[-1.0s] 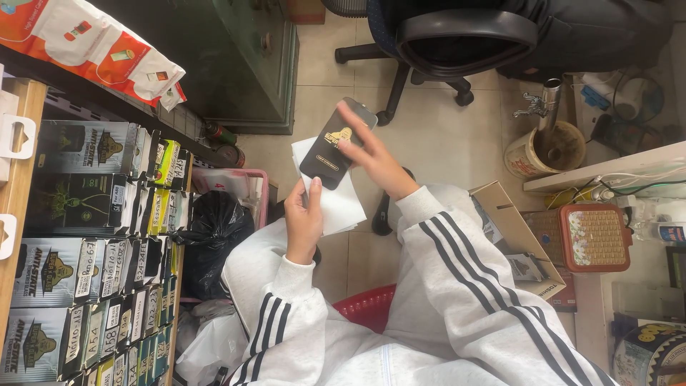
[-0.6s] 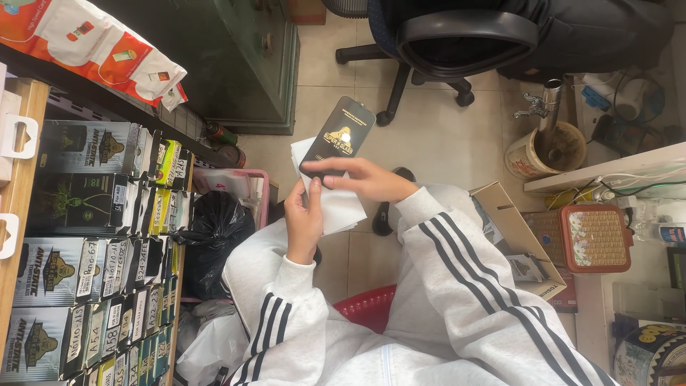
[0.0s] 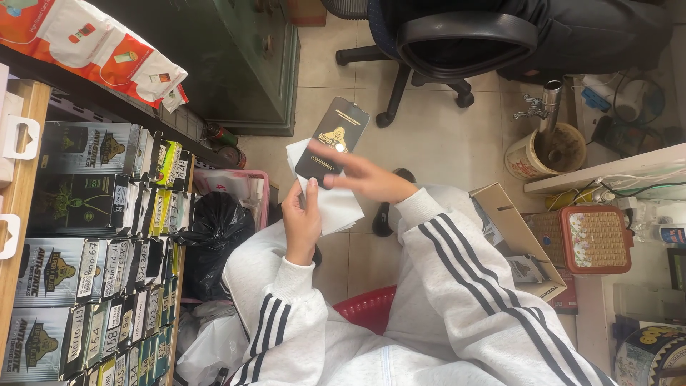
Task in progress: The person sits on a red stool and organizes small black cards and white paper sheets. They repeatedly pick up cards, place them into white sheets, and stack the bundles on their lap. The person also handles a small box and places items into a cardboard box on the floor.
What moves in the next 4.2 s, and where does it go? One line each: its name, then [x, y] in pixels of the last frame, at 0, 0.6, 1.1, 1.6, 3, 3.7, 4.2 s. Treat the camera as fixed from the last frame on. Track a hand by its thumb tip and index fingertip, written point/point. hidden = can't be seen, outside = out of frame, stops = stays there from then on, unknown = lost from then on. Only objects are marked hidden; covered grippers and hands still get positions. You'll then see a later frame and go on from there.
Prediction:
black card with gold logo: [332, 143] [338, 145] [317, 139] [326, 141] [332, 143] stops
bunch of white paper sleeves: [330, 198] [334, 199] [317, 194] [325, 197] [328, 198] stops
right hand: [325, 181]/[310, 146] [345, 136]/[348, 99] [323, 189]/[301, 176] [351, 134]/[355, 99] [325, 175]/[310, 141] [343, 143]/[338, 110] [329, 165]/[315, 139]

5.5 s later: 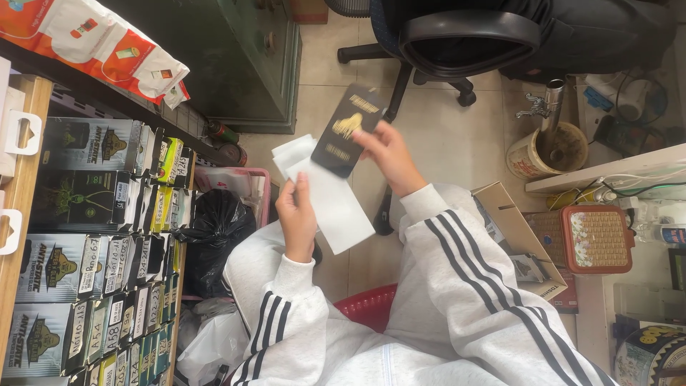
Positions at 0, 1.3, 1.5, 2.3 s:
black card with gold logo: [347, 130] [359, 121] [351, 130] [344, 154]
bunch of white paper sleeves: [330, 198] [344, 210] stops
left hand: [298, 180]/[309, 179] [331, 184]/[330, 181] [337, 176]/[333, 174] [331, 184]/[332, 179]
right hand: [350, 129]/[357, 135] [366, 118]/[358, 120] [357, 126]/[351, 126] [352, 137]/[355, 101]

